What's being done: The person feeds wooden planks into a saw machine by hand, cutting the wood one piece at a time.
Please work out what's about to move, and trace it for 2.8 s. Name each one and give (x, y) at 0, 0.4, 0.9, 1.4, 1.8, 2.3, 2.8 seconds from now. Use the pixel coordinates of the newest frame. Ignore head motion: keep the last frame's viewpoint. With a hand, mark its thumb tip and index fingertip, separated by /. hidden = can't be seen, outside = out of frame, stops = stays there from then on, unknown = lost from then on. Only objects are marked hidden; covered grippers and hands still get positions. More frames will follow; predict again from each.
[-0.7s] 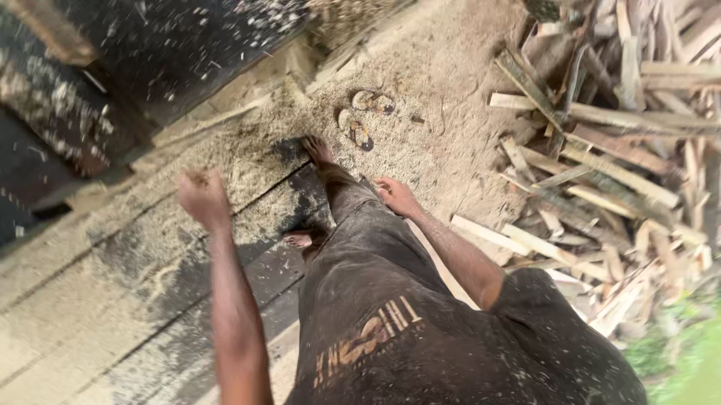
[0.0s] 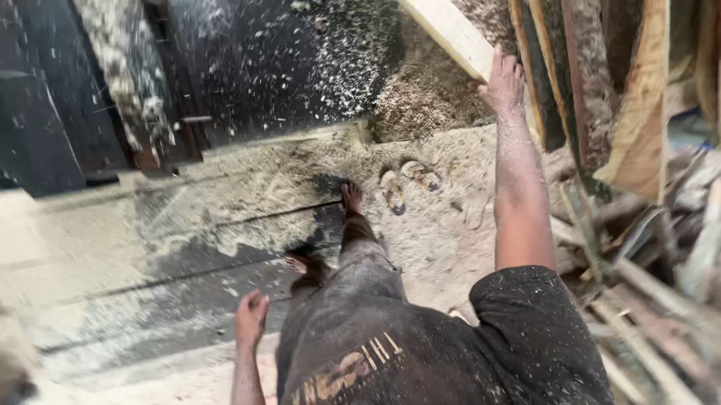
long pale wooden plank: (446, 32) (304, 136) (262, 161) (185, 106) (201, 115) (219, 124) (213, 182)
left hand: (268, 295)/(258, 289) (277, 266)/(272, 250) (250, 306)/(229, 274) (197, 211)/(173, 175) (218, 232)/(194, 200) (234, 239)/(190, 208) (245, 331)/(233, 303)
right hand: (481, 92)/(502, 44) (330, 161)/(318, 153) (247, 215)/(246, 211) (174, 111)/(182, 100) (188, 145)/(199, 129) (207, 180)/(208, 160) (193, 264)/(205, 234)

